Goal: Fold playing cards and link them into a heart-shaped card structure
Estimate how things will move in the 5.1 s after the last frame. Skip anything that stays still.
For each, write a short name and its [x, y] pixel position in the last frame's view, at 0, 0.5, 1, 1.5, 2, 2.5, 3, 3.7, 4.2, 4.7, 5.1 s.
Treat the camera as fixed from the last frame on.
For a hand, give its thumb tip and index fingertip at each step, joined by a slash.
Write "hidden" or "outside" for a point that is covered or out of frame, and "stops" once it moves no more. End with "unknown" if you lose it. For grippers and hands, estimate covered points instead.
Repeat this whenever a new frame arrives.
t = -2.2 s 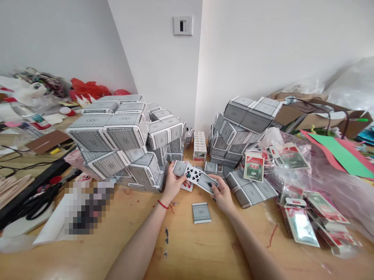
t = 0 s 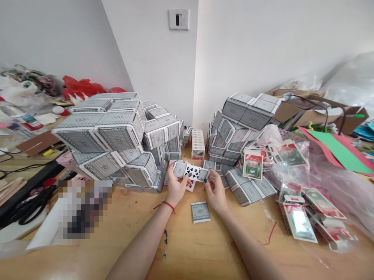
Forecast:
linked folded playing-card assembly: [187, 170] [194, 176] [195, 178] [186, 171] [184, 169] [188, 171] [192, 175] [194, 175] [199, 180] [201, 183] [201, 183]
folded gray card square: [200, 212] [200, 212] [200, 212] [200, 212] [201, 207] [209, 184] [210, 183] [212, 186] [210, 182] stops
left hand: [189, 175]/[177, 164] [196, 181]/[187, 170] [196, 182]/[186, 170] [188, 176]/[174, 164] [187, 174]/[173, 162] [189, 175]/[177, 161] [191, 179]/[181, 163] [200, 190]/[187, 163] [203, 196]/[197, 169] stops
right hand: [208, 181]/[210, 171] [205, 182]/[203, 172] [206, 181]/[206, 187] [198, 191]/[201, 190] [196, 215]/[194, 196] [212, 176]/[211, 175] [207, 186]/[206, 175] [214, 181]/[212, 181] [213, 178]/[209, 176] stops

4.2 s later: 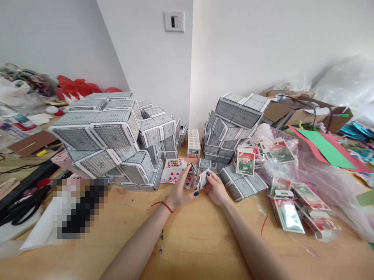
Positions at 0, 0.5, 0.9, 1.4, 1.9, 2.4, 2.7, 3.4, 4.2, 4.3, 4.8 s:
linked folded playing-card assembly: [193, 177] [195, 180] [196, 180] [195, 180] [195, 179] [197, 179] [194, 178] [193, 179] [184, 170] stops
folded gray card square: [204, 179] [206, 178] [206, 178] [207, 177] [208, 177] [207, 177] [204, 179] [204, 180] [190, 168] stops
left hand: [197, 192]/[192, 167] [195, 189]/[192, 167] [195, 190]/[192, 167] [194, 188]/[190, 166] [193, 187]/[188, 165] [194, 188]/[189, 166] [196, 190]/[189, 166] [197, 188]/[192, 168] [187, 178]/[176, 163] [186, 176]/[176, 162] [186, 182]/[176, 165]
right hand: [207, 175]/[204, 173] [208, 177]/[205, 174] [207, 178]/[205, 175] [208, 178]/[206, 176] [209, 177]/[208, 174] [209, 177]/[207, 173] [205, 182]/[201, 178] [205, 183]/[202, 182] [190, 188]/[185, 181] [189, 187]/[184, 182] [187, 183]/[193, 182]

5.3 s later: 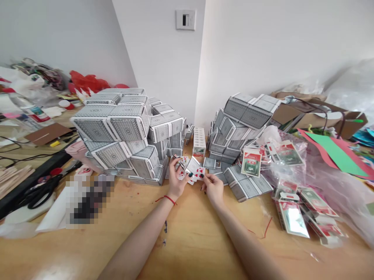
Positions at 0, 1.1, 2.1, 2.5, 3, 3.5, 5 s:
linked folded playing-card assembly: [188, 167] [191, 171] [190, 171] [190, 173] [190, 174] [193, 176] [187, 169]
folded gray card square: [193, 165] [195, 171] [195, 172] [194, 173] [195, 174] [198, 176] [191, 168]
red hearts playing card: [199, 173] [213, 166] [208, 169] [209, 169] [208, 170] [208, 173] [200, 163]
folded gray card square: [221, 178] hidden hidden hidden hidden hidden [210, 163]
left hand: [191, 175]/[180, 160] [189, 176]/[187, 161] [188, 177]/[188, 160] [188, 177]/[188, 161] [188, 176]/[188, 161] [193, 182]/[193, 164] [185, 172]/[185, 158]
right hand: [204, 175]/[202, 178] [217, 171]/[219, 170] [215, 172]/[216, 171] [216, 171]/[218, 170] [213, 173]/[214, 170] [209, 176]/[207, 172] [204, 167]/[220, 157]

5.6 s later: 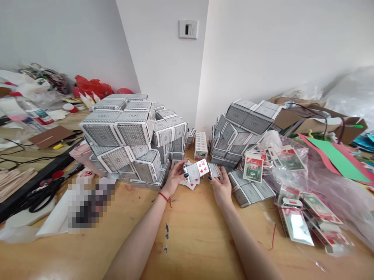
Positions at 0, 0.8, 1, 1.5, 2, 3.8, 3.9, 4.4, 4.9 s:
red hearts playing card: [202, 167] [205, 170] [204, 170] [206, 170] [204, 172] [194, 178] [194, 178] [194, 176] [197, 178]
folded gray card square: [213, 170] [215, 171] [215, 171] [216, 170] [214, 171] [203, 185] [203, 184] [203, 182] [207, 183]
right hand: [213, 177]/[223, 166] [213, 178]/[221, 165] [213, 178]/[221, 165] [212, 178]/[225, 164] [210, 180]/[215, 164] [198, 189]/[200, 176] [198, 189]/[200, 176] [198, 187]/[201, 173] [203, 188]/[203, 174]

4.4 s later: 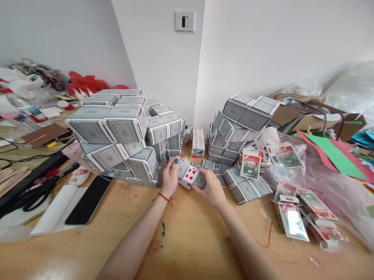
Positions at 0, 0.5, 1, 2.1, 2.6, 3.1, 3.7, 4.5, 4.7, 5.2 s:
linked folded playing-card assembly: [183, 169] [185, 171] [185, 170] [186, 171] [187, 172] [188, 174] [190, 176] [188, 175] [190, 176] [191, 177]
folded gray card square: [183, 169] [186, 171] [185, 170] [186, 171] [187, 172] [189, 174] [190, 176] [188, 175] [190, 176] [191, 177]

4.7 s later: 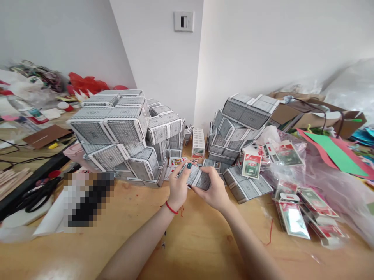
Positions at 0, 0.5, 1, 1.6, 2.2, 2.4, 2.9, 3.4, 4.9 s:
linked folded playing-card assembly: [191, 175] [192, 176] [195, 166] [191, 162] [188, 166] [188, 167] [182, 187] [179, 190] [181, 193]
red-suited playing card: hidden hidden hidden [185, 180] [185, 180] [185, 180] [204, 179] [207, 180] [208, 187]
left hand: [190, 167]/[193, 163] [185, 169]/[195, 165] [189, 165]/[188, 155] [182, 165]/[184, 155] [181, 164]/[185, 159] [181, 166]/[185, 160] [178, 175]/[182, 173] [175, 178]/[181, 178] [183, 186]/[186, 184]
right hand: [194, 186]/[200, 172] [195, 186]/[199, 171] [206, 177]/[202, 170] [195, 182]/[197, 170] [192, 185]/[194, 175] [194, 184]/[195, 172] [203, 180]/[206, 183] [213, 182]/[209, 186] [219, 189]/[209, 185]

